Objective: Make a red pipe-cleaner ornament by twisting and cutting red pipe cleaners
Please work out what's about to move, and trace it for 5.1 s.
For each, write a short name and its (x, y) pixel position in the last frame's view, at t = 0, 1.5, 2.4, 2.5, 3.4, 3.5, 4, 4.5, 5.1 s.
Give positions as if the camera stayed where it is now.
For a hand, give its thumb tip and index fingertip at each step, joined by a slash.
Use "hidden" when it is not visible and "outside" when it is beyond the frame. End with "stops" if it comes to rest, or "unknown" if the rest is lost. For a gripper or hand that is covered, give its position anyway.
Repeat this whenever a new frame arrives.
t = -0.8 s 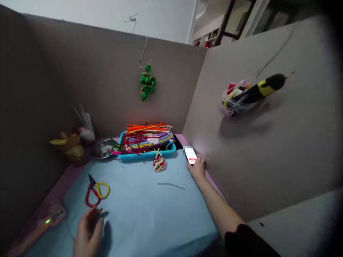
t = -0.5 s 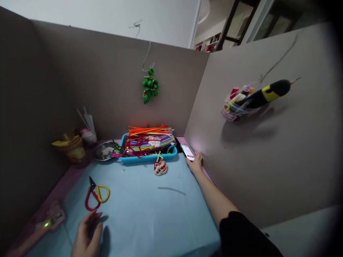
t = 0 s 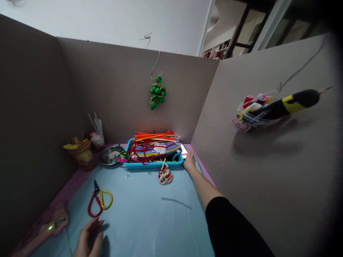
cream and red ornament: (166, 176) (162, 177) (187, 170) stops
translucent glue stick: (176, 201) (176, 201) (176, 201) (176, 201) (132, 222) (126, 221) hidden hidden hidden
red and yellow scissors: (99, 198) (99, 198) (99, 198) (99, 198) (99, 198) (99, 198) (99, 198) (105, 194) (99, 198)
left hand: (104, 232)/(97, 220) (104, 231)/(99, 221) (105, 230)/(101, 220) (105, 230)/(102, 220) (128, 224)/(135, 225) (118, 207)/(124, 211) (88, 184)/(90, 181) (107, 198)/(111, 188) (140, 194)/(143, 189)
right hand: (181, 158)/(186, 149) (162, 171)/(160, 171) (194, 164)/(192, 164) unknown

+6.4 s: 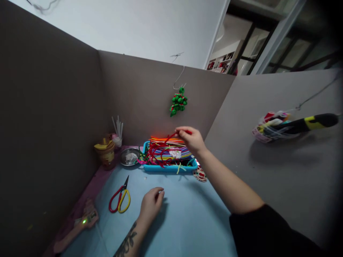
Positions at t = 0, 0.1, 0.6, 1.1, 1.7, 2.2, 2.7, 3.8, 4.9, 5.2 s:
crinkled red pipe cleaner: (169, 137) (158, 169) (165, 193) (165, 192) (166, 192) (166, 190) (169, 191) (172, 191) stops
right hand: (177, 132)/(174, 132) (177, 156)/(173, 155) (171, 194)/(169, 181) (169, 194)/(168, 198) (169, 193)/(166, 192) (171, 191)/(168, 194) (171, 191)/(167, 188) (170, 191)/(168, 191) (171, 191)/(169, 194) (170, 192)/(168, 196)

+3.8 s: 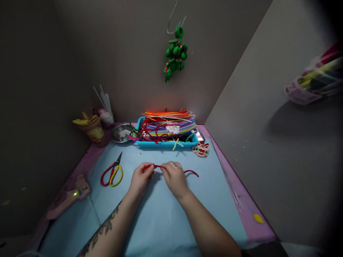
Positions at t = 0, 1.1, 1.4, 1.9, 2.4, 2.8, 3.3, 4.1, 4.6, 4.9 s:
crinkled red pipe cleaner: (164, 168) (164, 169) (164, 170) (163, 169) (160, 172) (165, 169) (164, 170) (148, 159) (146, 158) (147, 157)
right hand: (162, 168)/(159, 168) (163, 168)/(160, 171) (161, 169)/(159, 173) (159, 169)/(158, 172) (159, 172)/(156, 176) (162, 170)/(160, 173) (161, 170)/(158, 169) (167, 166)/(165, 164) (174, 162)/(169, 162) (177, 160)/(173, 160)

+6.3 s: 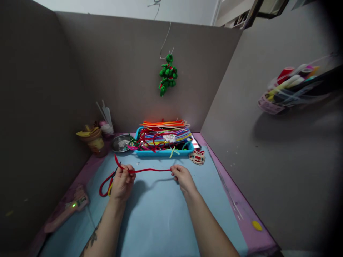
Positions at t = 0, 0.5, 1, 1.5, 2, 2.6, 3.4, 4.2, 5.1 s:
crinkled red pipe cleaner: (146, 170) (144, 174) (148, 167) (149, 168) (148, 164) (147, 164) (147, 167) (153, 167) (150, 165)
left hand: (127, 169)/(126, 170) (127, 175)/(127, 174) (131, 167)/(129, 168) (131, 167)/(130, 169) (131, 165)/(128, 167) (132, 167)/(130, 164) (132, 166)/(127, 167) (139, 167)/(134, 164) (135, 167)/(132, 167)
right hand: (171, 167)/(171, 170) (169, 168)/(170, 171) (179, 163)/(178, 166) (181, 164)/(180, 168) (176, 163)/(175, 165) (179, 163)/(180, 163) (179, 164)/(183, 162) (183, 161)/(184, 160) (180, 162)/(181, 162)

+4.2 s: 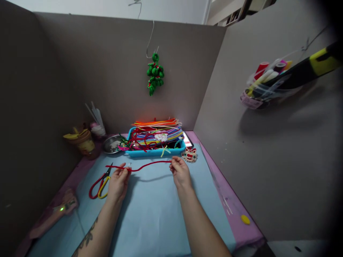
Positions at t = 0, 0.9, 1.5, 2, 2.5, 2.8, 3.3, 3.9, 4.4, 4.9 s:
crinkled red pipe cleaner: (142, 167) (139, 166) (140, 167) (140, 170) (143, 174) (145, 175) hidden hidden hidden hidden
left hand: (128, 168)/(124, 165) (124, 168)/(121, 168) (127, 170)/(126, 169) (127, 170)/(125, 169) (132, 171)/(130, 170) (134, 173)/(134, 173) (133, 170)/(133, 168) (127, 170)/(127, 167) stops
right hand: (171, 160)/(173, 158) (169, 161)/(171, 161) (167, 162)/(167, 160) (165, 164)/(167, 163) (167, 163)/(168, 160) (147, 174)/(143, 170) (151, 139)/(149, 137) (145, 131)/(145, 131) (141, 132)/(140, 132) (145, 121)/(143, 118)

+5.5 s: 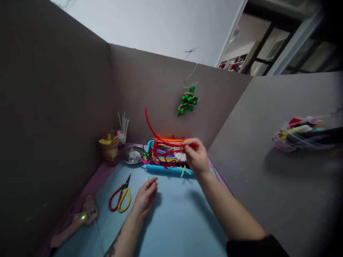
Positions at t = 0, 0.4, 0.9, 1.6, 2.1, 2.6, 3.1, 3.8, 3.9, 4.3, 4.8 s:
smooth red pipe cleaner: (160, 139) (165, 189) (166, 201) (173, 224) (171, 229) (173, 227) (172, 231) (169, 224) (169, 224) (170, 233) (172, 230)
left hand: (157, 184)/(156, 179) (158, 187)/(156, 178) (159, 183)/(161, 184) (170, 200)/(172, 195) (170, 206)/(173, 205) (169, 198)/(170, 196) (175, 203)/(174, 199) (172, 202)/(172, 201) (172, 202)/(171, 202) (173, 204)/(171, 208) (173, 204)/(173, 206)
right hand: (183, 145)/(184, 145) (181, 189)/(180, 190) (188, 185)/(185, 185) (180, 200)/(178, 187) (177, 206)/(176, 202) (177, 203)/(178, 202) (175, 203)/(176, 202) (172, 204)/(173, 203) stops

